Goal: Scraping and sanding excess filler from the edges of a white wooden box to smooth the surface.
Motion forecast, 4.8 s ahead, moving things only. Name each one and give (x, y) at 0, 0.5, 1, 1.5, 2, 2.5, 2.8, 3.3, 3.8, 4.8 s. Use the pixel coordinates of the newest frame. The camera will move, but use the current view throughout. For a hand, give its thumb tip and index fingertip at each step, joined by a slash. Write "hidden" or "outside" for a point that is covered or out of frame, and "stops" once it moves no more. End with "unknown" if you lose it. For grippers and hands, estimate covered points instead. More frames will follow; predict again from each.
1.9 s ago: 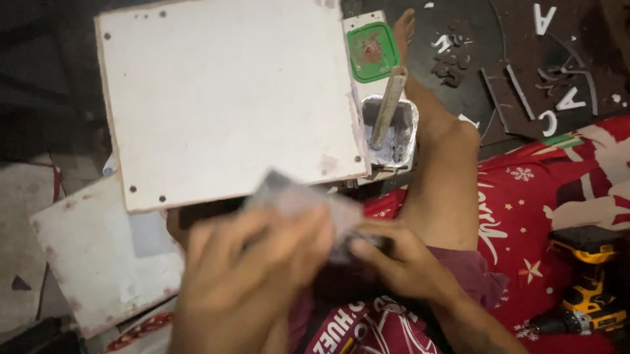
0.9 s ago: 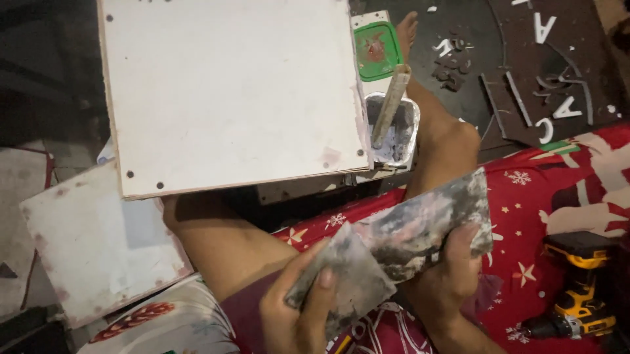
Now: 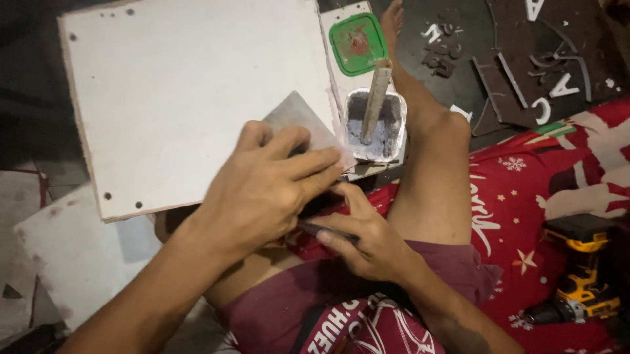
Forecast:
large filler-stained metal scraper: (327, 232) (319, 225) (318, 226) (323, 220) (343, 216) (364, 256) (380, 247) (399, 225) (367, 249) (427, 203)
small gray metal scraper: (300, 123) (313, 147) hidden hidden hidden (288, 264) (317, 251) (310, 309) (312, 290) (255, 235)
left hand: (318, 185)/(341, 159) (285, 143)/(314, 114) (310, 85)/(314, 83) (321, 137)/(321, 131) (326, 198)/(322, 181) (289, 316)/(282, 293) (320, 291)/(326, 270) (286, 321)/(284, 280) (295, 299)/(288, 271) (251, 277)/(239, 241)
right hand: (323, 237)/(308, 223) (324, 234)/(312, 223) (323, 234)/(310, 221) (325, 228)/(312, 218) (322, 222)/(319, 219) (392, 244)/(378, 246) (409, 230)/(387, 227) (418, 228)/(417, 213) (376, 261)/(371, 278) (462, 211)/(446, 189)

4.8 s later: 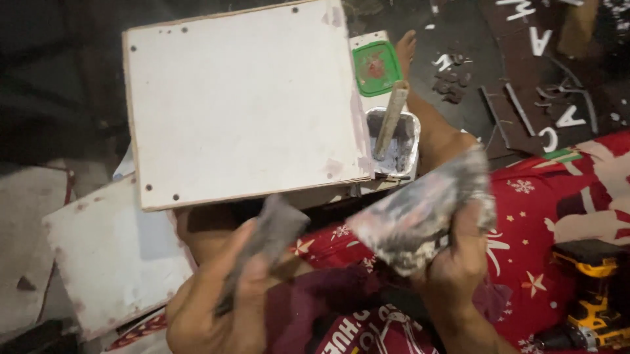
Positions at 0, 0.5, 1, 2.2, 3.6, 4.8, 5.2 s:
large filler-stained metal scraper: (428, 214) (406, 243) (356, 247) (351, 238) (365, 245) (387, 269) (304, 264)
small gray metal scraper: (266, 241) (336, 270) (278, 44) hidden hidden (351, 241) (447, 233)
left hand: (261, 281)/(250, 246) (321, 269)/(322, 238) (247, 55)/(270, 35) (265, 28)/(271, 7) (290, 88)/(320, 44) (353, 314)/(358, 261) (290, 295)/(281, 268)
right hand: (462, 222)/(446, 201) (419, 261)/(408, 245) (367, 249)/(367, 263) (362, 234)/(365, 252) (383, 244)/(380, 255) (437, 260)/(391, 241) (468, 257)/(502, 222)

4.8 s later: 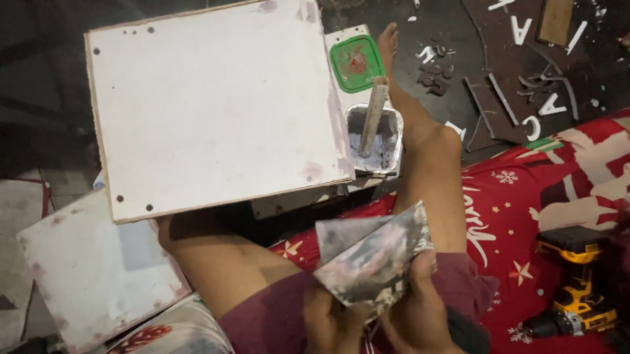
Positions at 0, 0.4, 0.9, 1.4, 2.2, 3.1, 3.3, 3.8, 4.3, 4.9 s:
large filler-stained metal scraper: (379, 264) (296, 260) (307, 261) (220, 277) (111, 148) (120, 145) (124, 144) (130, 141) (140, 141) (144, 136)
small gray metal scraper: (343, 236) (440, 226) (367, 272) (425, 239) (313, 239) (375, 82) (372, 59) (354, 107) (333, 44) (332, 87)
left hand: (344, 309)/(350, 256) (281, 291)/(271, 264) (314, 282)/(312, 261) (263, 270)/(268, 246) (52, 183)/(87, 174) (68, 156)/(90, 163) (73, 154)/(95, 162) (79, 147)/(98, 163) (93, 148)/(111, 165) (92, 139)/(108, 159)
right hand: (429, 254)/(383, 235) (460, 250)/(493, 214) (387, 267)/(391, 289) (443, 242)/(423, 229) (322, 242)/(311, 236) (404, 117)/(376, 72) (381, 95)/(355, 65) (368, 117)/(338, 110) (370, 59)/(342, 40) (367, 71)/(345, 73)

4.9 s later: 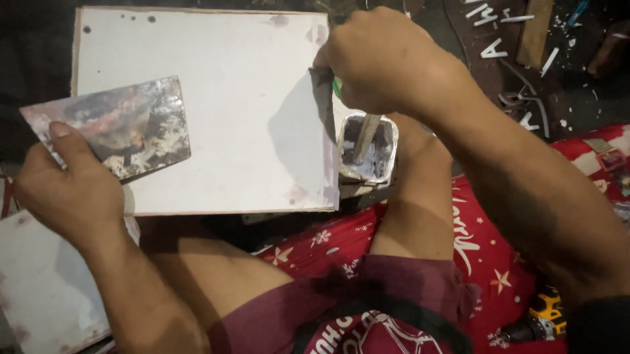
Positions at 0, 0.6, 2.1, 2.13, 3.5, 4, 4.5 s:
large filler-stained metal scraper: (116, 128) (111, 131) (345, 253) (344, 254) (314, 274) (305, 268) (322, 262)
small gray metal scraper: (323, 90) (315, 156) (412, 236) (412, 239) (420, 266) (382, 276) (376, 277)
left hand: (56, 128)/(74, 152) (54, 132)/(75, 153) (304, 229)/(295, 201) (302, 230)/(294, 202) (270, 266)/(263, 239) (271, 290)/(277, 273) (304, 281)/(301, 259)
right hand: (358, 77)/(336, 77) (334, 160)/(319, 142) (416, 252)/(392, 218) (416, 255)/(390, 221) (439, 220)/(427, 218) (407, 268)/(402, 258) (391, 268)/(386, 282)

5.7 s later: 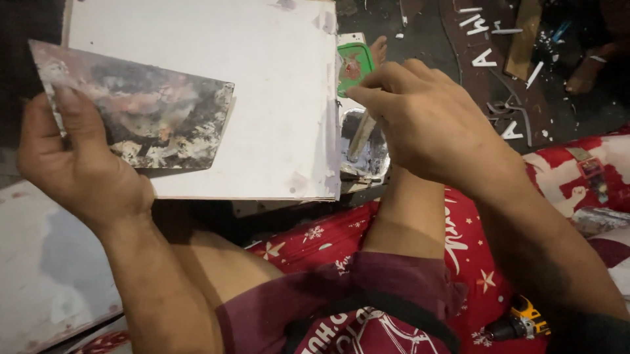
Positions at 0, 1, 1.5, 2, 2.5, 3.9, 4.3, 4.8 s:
large filler-stained metal scraper: (138, 113) (135, 115) (138, 111) (149, 108) (154, 99) (136, 108) (329, 269) (336, 263)
small gray metal scraper: (354, 98) (328, 133) (325, 151) (321, 189) hidden hidden (401, 211) (408, 277)
left hand: (65, 94)/(96, 105) (65, 97)/(86, 84) (64, 91)/(86, 80) (80, 84)/(98, 75) (89, 81)/(90, 69) (66, 99)/(63, 81) (284, 255)/(278, 217) (301, 239)/(298, 207)
right hand: (380, 113)/(355, 91) (354, 126)/(330, 106) (352, 149)/(327, 127) (352, 216)/(323, 181) (383, 229)/(346, 209) (380, 212)/(347, 201) (437, 221)/(420, 179) (407, 274)/(376, 270)

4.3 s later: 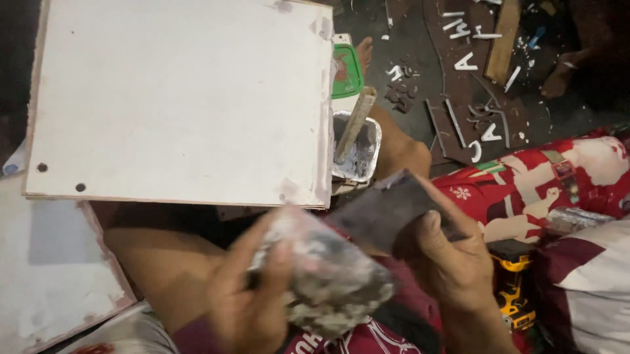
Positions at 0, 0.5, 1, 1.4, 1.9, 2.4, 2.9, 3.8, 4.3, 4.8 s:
large filler-stained metal scraper: (323, 270) (330, 264) (326, 239) (363, 241) (167, 110) (176, 115) (177, 112) (171, 114) stops
small gray metal scraper: (394, 214) (400, 279) (385, 261) (402, 255) (378, 61) (353, 45) (351, 48) (346, 53) (344, 51) (342, 49)
left hand: (278, 255)/(273, 217) (296, 240)/(293, 208) (306, 257)/(308, 244) (348, 248)/(355, 232) (105, 88)/(128, 98) (117, 83)/(135, 95) (120, 83)/(137, 93) (113, 81)/(131, 98) (108, 83)/(128, 101) (115, 78)/(131, 93)
right hand: (429, 224)/(413, 183) (399, 276)/(368, 272) (407, 253)/(384, 255) (426, 245)/(406, 240) (376, 80)/(377, 44) (350, 66)/(353, 32) (342, 99)/(342, 64) (344, 81)/(347, 47) (336, 111)/(337, 78) (344, 79)/(346, 41)

